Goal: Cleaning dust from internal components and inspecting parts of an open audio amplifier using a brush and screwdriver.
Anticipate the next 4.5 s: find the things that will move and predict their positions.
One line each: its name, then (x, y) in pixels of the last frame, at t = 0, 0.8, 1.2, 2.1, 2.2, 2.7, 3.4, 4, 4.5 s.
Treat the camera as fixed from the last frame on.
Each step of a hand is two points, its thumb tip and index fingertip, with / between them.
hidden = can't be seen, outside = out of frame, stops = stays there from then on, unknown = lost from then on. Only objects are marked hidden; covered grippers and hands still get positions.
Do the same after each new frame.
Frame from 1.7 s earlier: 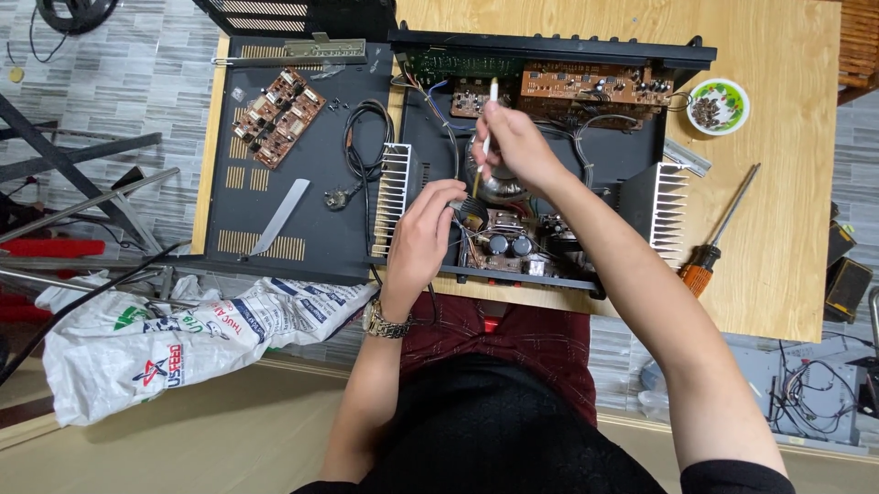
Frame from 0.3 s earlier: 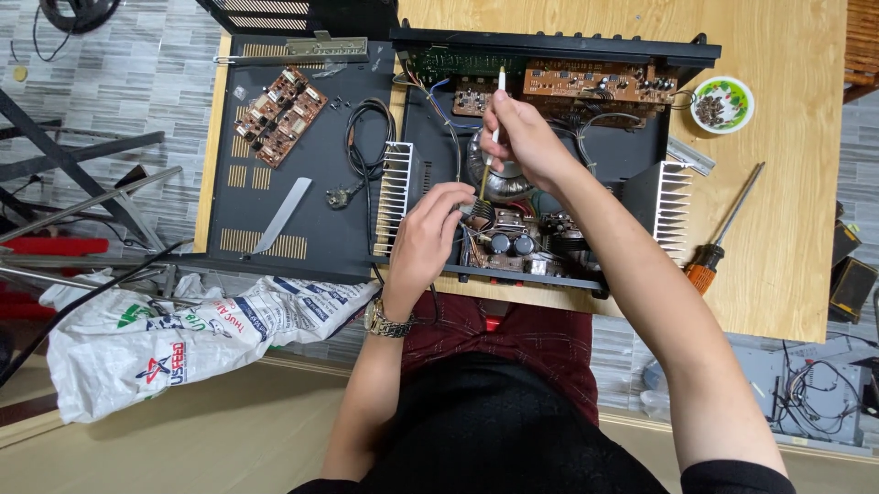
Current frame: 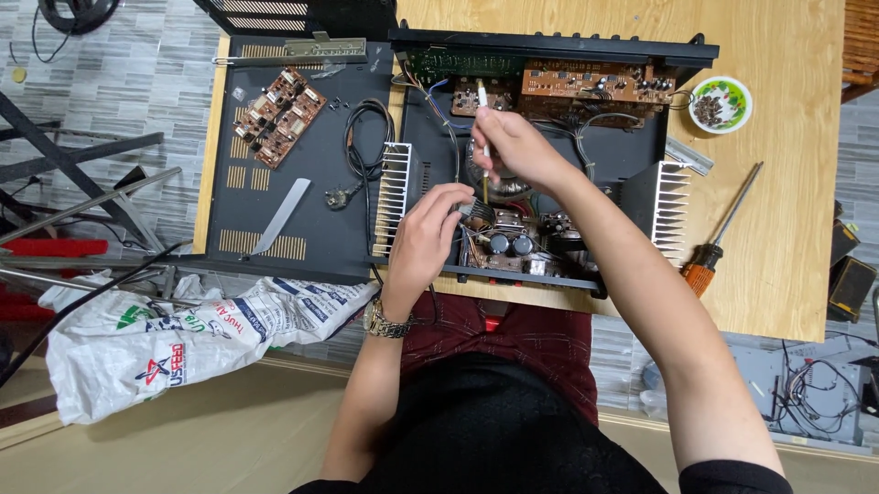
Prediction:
white-handled brush: (485, 148) (487, 155) (481, 174) (474, 178) (477, 174) (467, 186) (492, 150) (479, 167) (467, 183)
small gray amplifier component: (464, 207) (462, 206) (462, 207) (438, 214) stops
left hand: (459, 211)/(473, 202) (462, 209)/(468, 199) (462, 207)/(470, 198) (447, 202)/(454, 194) stops
right hand: (478, 109)/(477, 147) (474, 117)/(475, 149) (464, 142)/(470, 170) (454, 148)/(462, 175) (462, 134)/(466, 161) (446, 166)/(455, 185) (482, 110)/(482, 140) (467, 133)/(466, 159) (445, 165)/(458, 177)

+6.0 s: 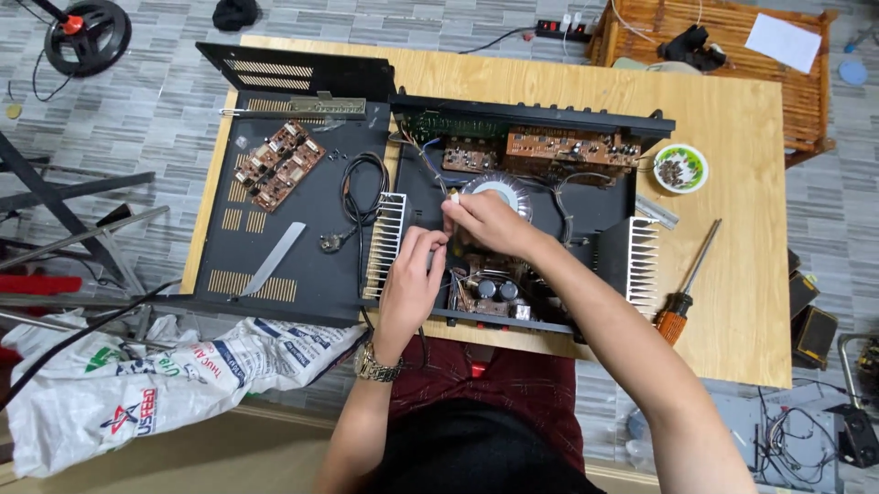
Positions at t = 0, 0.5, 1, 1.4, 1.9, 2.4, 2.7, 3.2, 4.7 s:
white-handled brush: (456, 228) (459, 228) (460, 227) (459, 223) (461, 224) (467, 227) (465, 219) (468, 207) (472, 203)
left hand: (441, 248)/(447, 243) (442, 248)/(448, 244) (441, 247)/(447, 245) (443, 248)/(447, 244) (443, 246)/(447, 242) (450, 251)/(448, 240) (451, 251)/(447, 241) stops
right hand: (442, 205)/(453, 229) (451, 195)/(452, 222) (451, 197)/(448, 212) (450, 196)/(445, 209) (445, 197)/(445, 213) (446, 197)/(443, 213) (454, 182)/(445, 210) (476, 162)/(453, 193) (483, 151)/(462, 180)

